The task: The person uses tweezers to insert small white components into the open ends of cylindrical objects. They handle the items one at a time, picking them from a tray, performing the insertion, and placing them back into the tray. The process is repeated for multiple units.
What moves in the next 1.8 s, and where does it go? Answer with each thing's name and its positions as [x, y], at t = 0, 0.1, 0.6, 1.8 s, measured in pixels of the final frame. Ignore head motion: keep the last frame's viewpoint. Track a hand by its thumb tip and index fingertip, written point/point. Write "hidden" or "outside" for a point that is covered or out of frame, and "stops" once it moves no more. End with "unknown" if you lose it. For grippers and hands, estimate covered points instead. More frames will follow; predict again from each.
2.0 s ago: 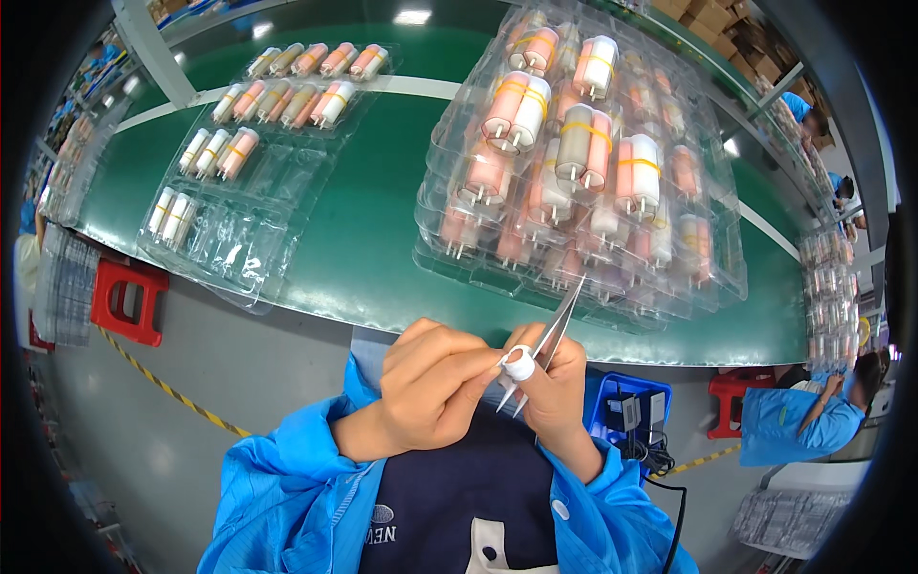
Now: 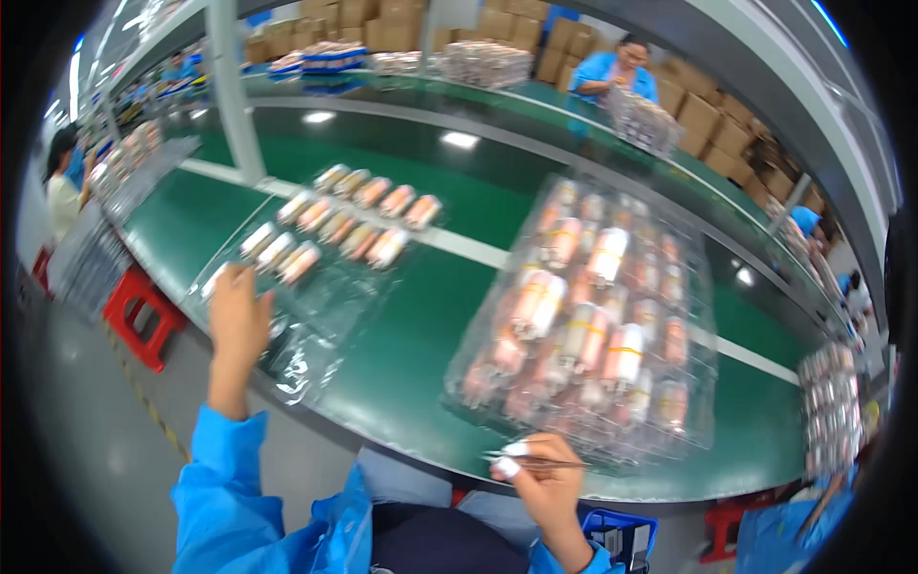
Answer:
metal tweezers: [536, 461] [524, 464] [527, 475] [550, 495]
white and pink cylinder unit with yellow band: hidden hidden [234, 295] [464, 470]
left hand: [264, 296]/[256, 269] [249, 307]/[239, 283] [237, 303]/[225, 293] [473, 497]/[493, 446]
right hand: [506, 463]/[510, 451] [497, 466]/[501, 451] [494, 470]/[502, 460] [507, 502]/[527, 479]

